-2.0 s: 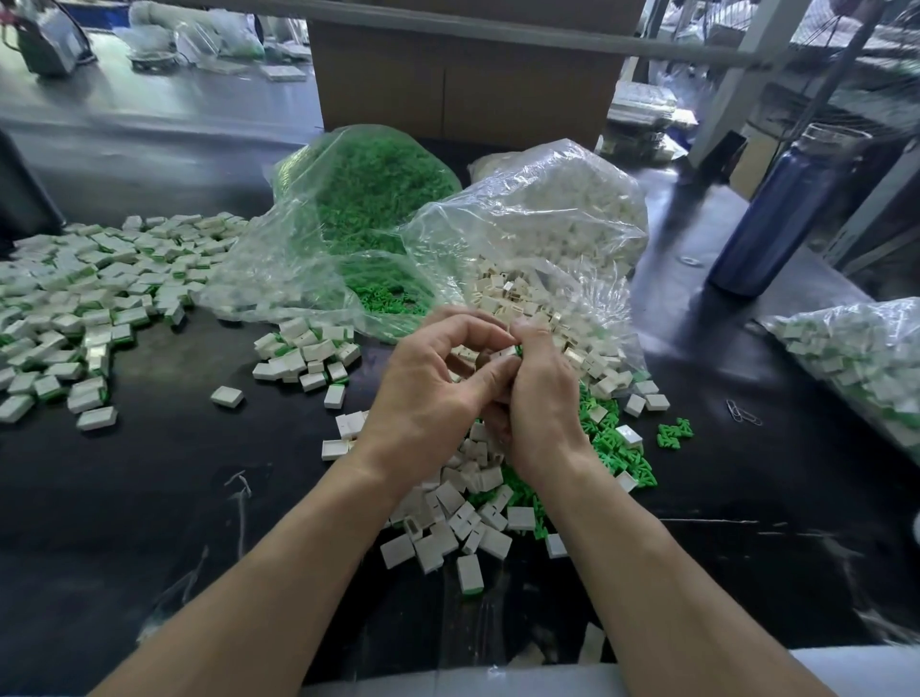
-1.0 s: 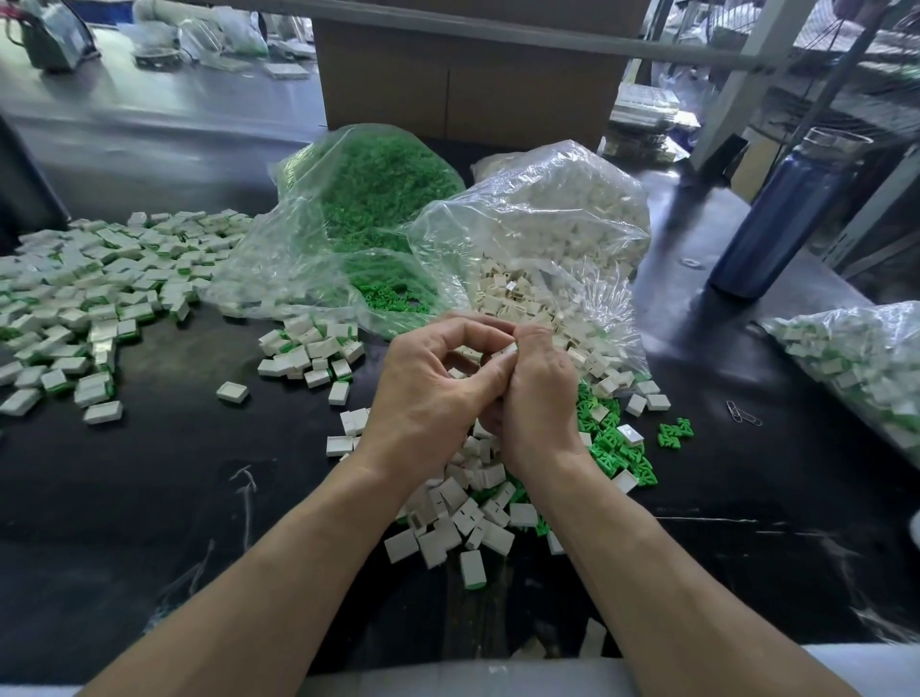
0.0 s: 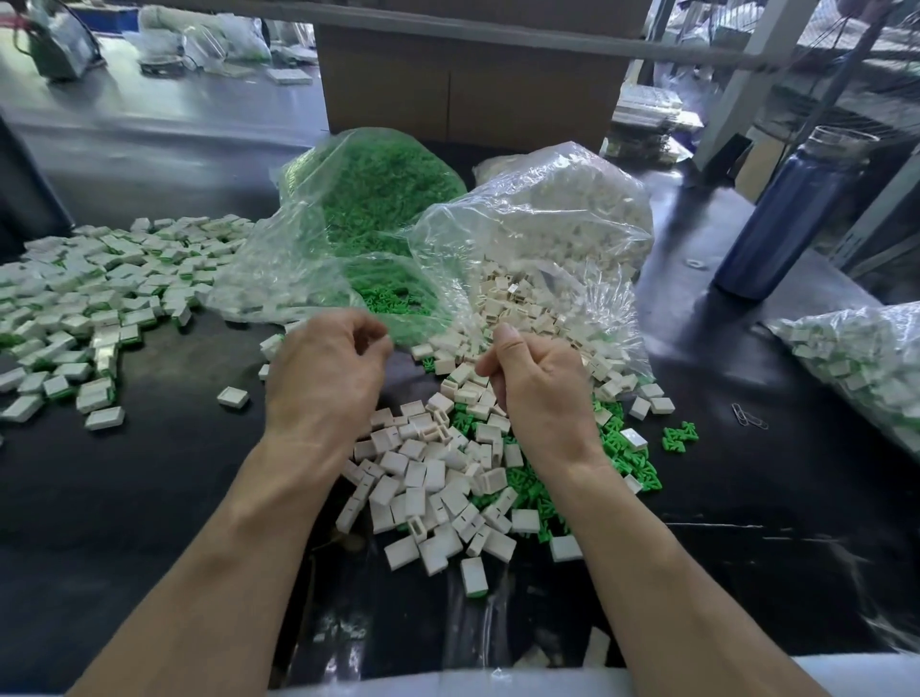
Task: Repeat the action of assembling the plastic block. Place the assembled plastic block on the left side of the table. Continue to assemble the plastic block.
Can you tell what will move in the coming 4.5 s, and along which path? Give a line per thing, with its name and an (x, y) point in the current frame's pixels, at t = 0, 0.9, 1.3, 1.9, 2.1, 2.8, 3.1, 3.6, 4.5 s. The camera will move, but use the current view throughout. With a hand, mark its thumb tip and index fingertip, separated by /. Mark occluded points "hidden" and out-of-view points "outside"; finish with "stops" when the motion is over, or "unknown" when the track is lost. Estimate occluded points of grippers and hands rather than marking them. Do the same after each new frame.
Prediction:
white plastic block shell: hidden hidden hidden hidden (450, 353) (456, 337) (462, 333) (452, 336) (460, 341)
green plastic insert: hidden hidden hidden hidden (475, 351) (479, 333) (483, 332) (480, 333) (478, 339)
left hand: (389, 335)/(390, 328) (442, 361)/(419, 383) (471, 394)/(444, 405) (456, 353)/(452, 365) (458, 359)/(458, 339) (462, 339)/(463, 324) (461, 334)/(457, 329) (462, 344)/(454, 325) (465, 353)/(473, 325)
right hand: (504, 321)/(478, 373) (462, 409)/(466, 405) (457, 417)/(463, 410) (478, 355)/(479, 355) (480, 354)/(474, 342) (483, 341)/(484, 333) (492, 334)/(491, 331) (490, 336)/(480, 319) (486, 342)/(485, 335)

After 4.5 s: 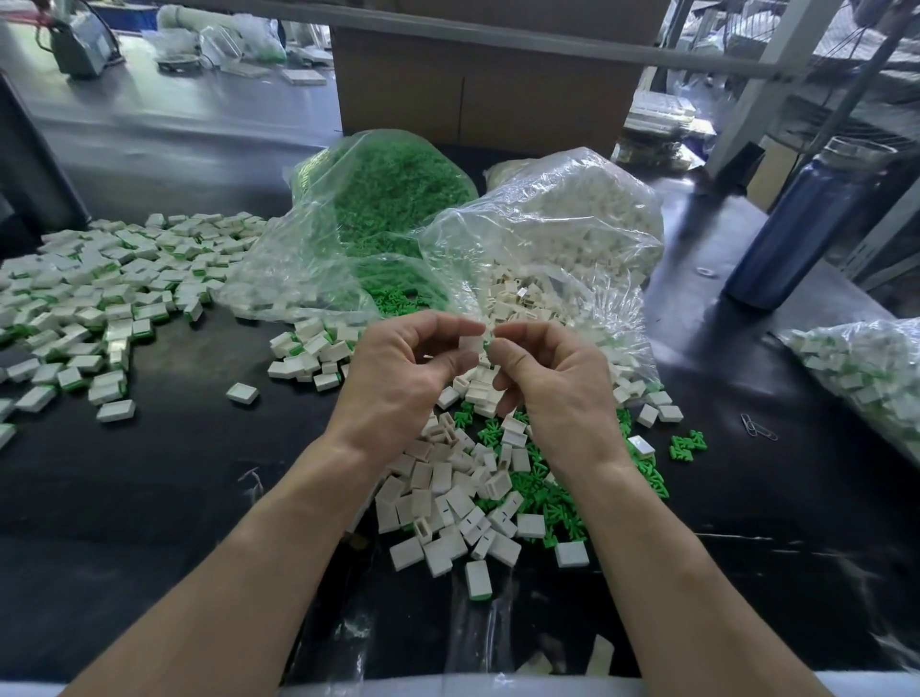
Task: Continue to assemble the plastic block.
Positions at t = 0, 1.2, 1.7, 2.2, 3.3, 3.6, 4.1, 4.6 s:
white plastic block shell: (470, 343) (481, 360) (483, 359) (488, 363) (483, 360) (484, 343) (488, 345) (504, 356)
green plastic insert: (487, 342) (493, 350) (494, 349) hidden hidden hidden (495, 344) (511, 353)
left hand: (474, 355)/(483, 328) (492, 380)/(491, 352) (492, 379)/(491, 345) (486, 379)/(493, 348) (484, 378)/(485, 353) (491, 359)/(481, 337) (490, 358)/(488, 350) (507, 368)/(503, 361)
right hand: (495, 345)/(494, 338) (501, 343)/(492, 341) (502, 342)/(494, 341) (502, 344)/(493, 343) (500, 349)/(488, 346) (504, 342)/(493, 335) (533, 319)/(496, 340) (517, 318)/(477, 386)

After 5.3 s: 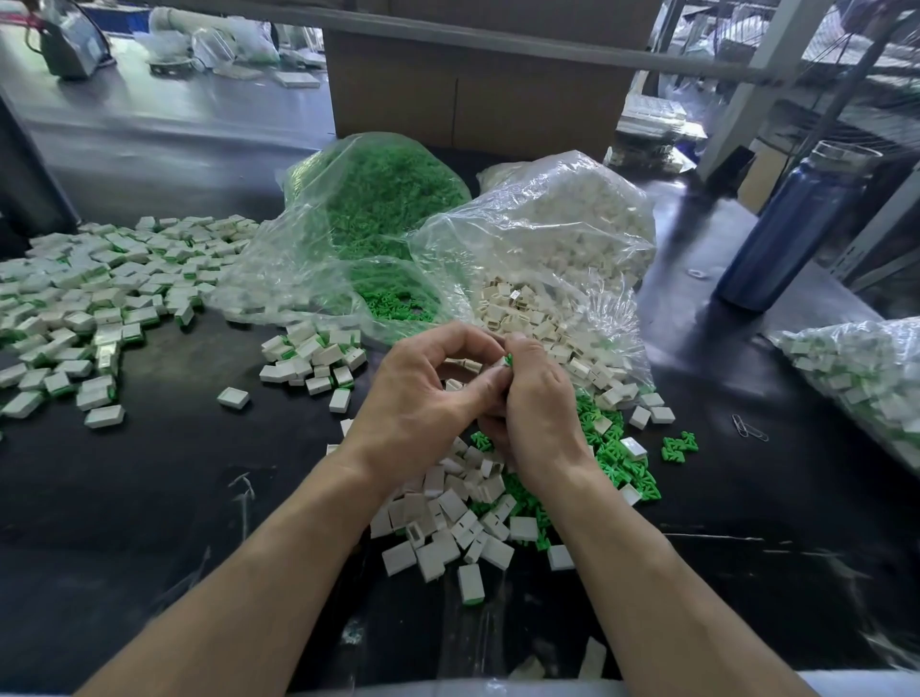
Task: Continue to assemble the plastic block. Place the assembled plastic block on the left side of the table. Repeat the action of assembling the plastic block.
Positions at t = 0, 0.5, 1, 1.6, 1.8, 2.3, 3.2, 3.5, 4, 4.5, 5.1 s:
white plastic block shell: (502, 362) (503, 360) (503, 359) (502, 349) (472, 337) (473, 347) hidden hidden hidden hidden hidden
green plastic insert: (507, 359) (509, 358) (509, 354) (509, 349) (479, 335) (480, 344) hidden hidden hidden hidden hidden
left hand: (504, 376)/(503, 370) (504, 372)/(506, 368) (502, 372)/(506, 369) (500, 363)/(501, 359) (476, 346)/(477, 340) (474, 354)/(484, 348) (334, 331)/(341, 323) (349, 331)/(352, 333) (458, 395)/(439, 396) (454, 368)/(450, 353) (464, 359)/(458, 341)
right hand: (514, 324)/(450, 343) (518, 332)/(455, 345) (518, 334)/(456, 350) (531, 318)/(473, 365) (510, 320)/(491, 341) (487, 338)/(484, 351) (456, 403)/(450, 401) (449, 412)/(443, 406) (469, 377)/(473, 376) (471, 366)/(469, 355) (484, 353)/(482, 341)

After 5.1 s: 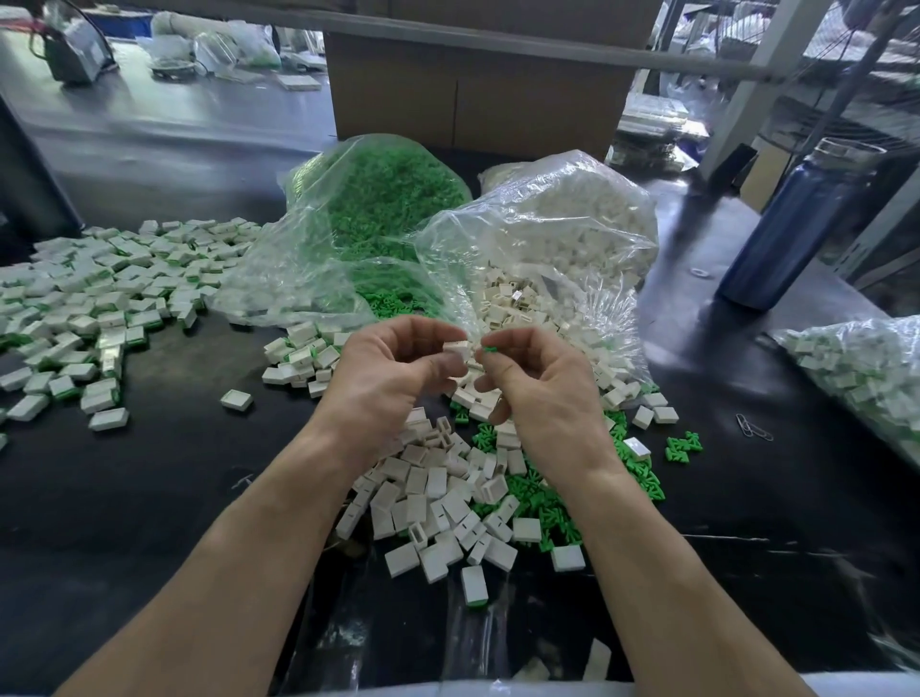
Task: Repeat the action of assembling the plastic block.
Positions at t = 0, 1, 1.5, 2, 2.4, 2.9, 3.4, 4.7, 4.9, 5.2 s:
white plastic block shell: (456, 349) (458, 347) (462, 355) (467, 354) (466, 358) (465, 355) (460, 353) (510, 361) stops
green plastic insert: (490, 349) (480, 344) (475, 351) (476, 348) (475, 351) (471, 350) (465, 348) (519, 360) stops
left hand: (465, 360)/(460, 341) (468, 360)/(468, 348) (469, 364)/(477, 356) (476, 363)/(475, 361) (472, 367)/(472, 369) (468, 361)/(471, 363) (465, 357)/(469, 358) (512, 376)/(512, 370) stops
right hand: (486, 353)/(484, 342) (483, 349)/(487, 328) (481, 352)/(484, 339) (481, 352)/(485, 342) (476, 354)/(478, 343) (477, 352)/(478, 347) (470, 354)/(470, 348) (519, 332)/(460, 345) (519, 332)/(456, 339) (522, 334)/(462, 344)

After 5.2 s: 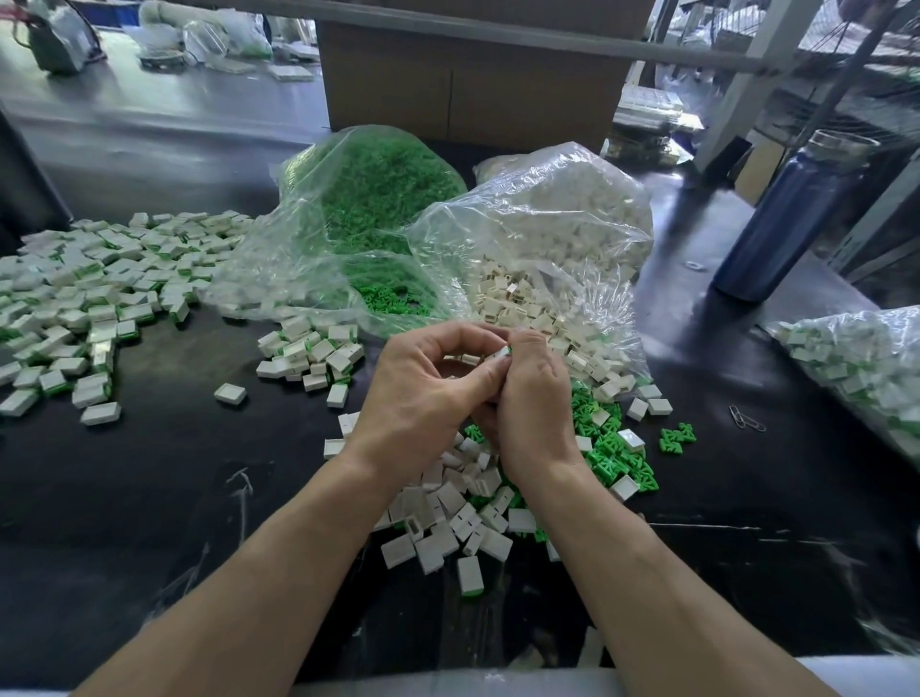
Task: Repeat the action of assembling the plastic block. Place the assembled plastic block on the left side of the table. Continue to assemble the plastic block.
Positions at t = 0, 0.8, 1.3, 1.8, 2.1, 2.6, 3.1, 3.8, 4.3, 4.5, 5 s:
white plastic block shell: (502, 352) (499, 352) (483, 335) (470, 338) hidden hidden hidden hidden hidden hidden hidden
green plastic insert: (509, 349) (499, 339) (493, 332) (478, 336) hidden hidden hidden hidden hidden hidden hidden
left hand: (504, 365)/(509, 363) (498, 365)/(510, 364) (488, 346)/(486, 339) (472, 343)/(469, 340) (398, 335)/(400, 334) (328, 338)/(329, 309) (406, 378)/(398, 383) (448, 383)/(440, 387) (445, 368)/(439, 361) (438, 368)/(441, 358) (434, 361)/(435, 356)
right hand: (517, 326)/(457, 336) (516, 325)/(458, 325) (534, 301)/(477, 357) (484, 330)/(476, 341) (491, 335)/(483, 354) (470, 354)/(466, 369) (457, 380)/(453, 375) (450, 399)/(451, 396) (455, 391)/(465, 388) (455, 387)/(463, 383) (478, 376)/(473, 379)

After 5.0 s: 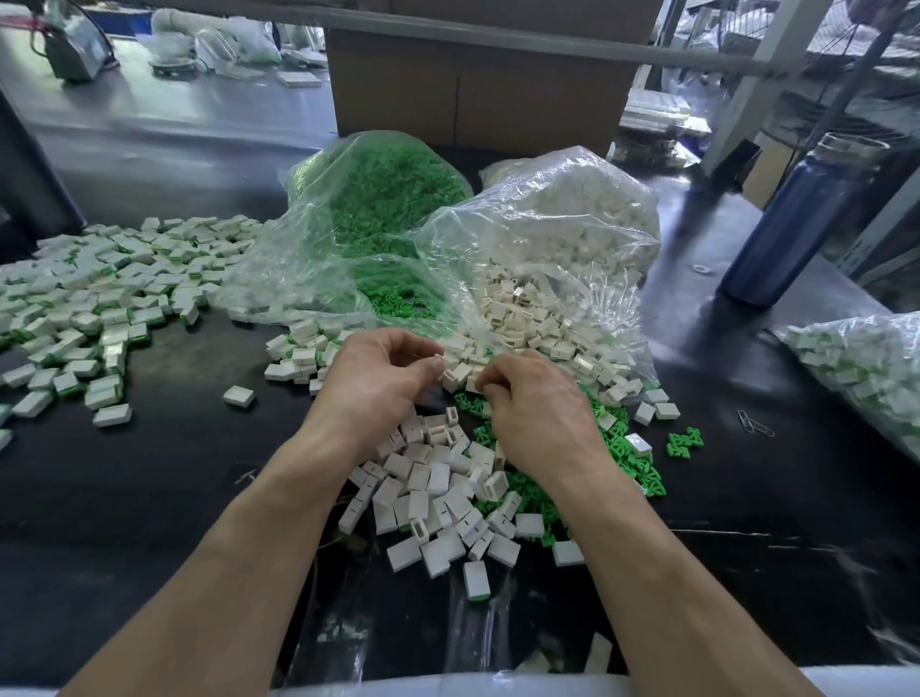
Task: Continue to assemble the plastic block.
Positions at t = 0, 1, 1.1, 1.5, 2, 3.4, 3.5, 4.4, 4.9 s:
white plastic block shell: (437, 358) (448, 350) (445, 345) (450, 347) (459, 348) (461, 360) (461, 360) (473, 364) (468, 357)
left hand: (441, 364)/(442, 359) (451, 357)/(448, 345) (449, 350)/(448, 339) (453, 352)/(454, 342) (458, 351)/(463, 342) (465, 364)/(464, 355) (464, 364)/(464, 357) (473, 375)/(475, 355) (471, 370)/(474, 354)
right hand: (484, 380)/(480, 382) (462, 371)/(471, 381) (471, 355)/(472, 361) (479, 365)/(472, 335) (484, 348)/(472, 343) (483, 352)/(465, 343) (484, 353)/(475, 334) (487, 359)/(481, 356) (477, 359)/(467, 356)

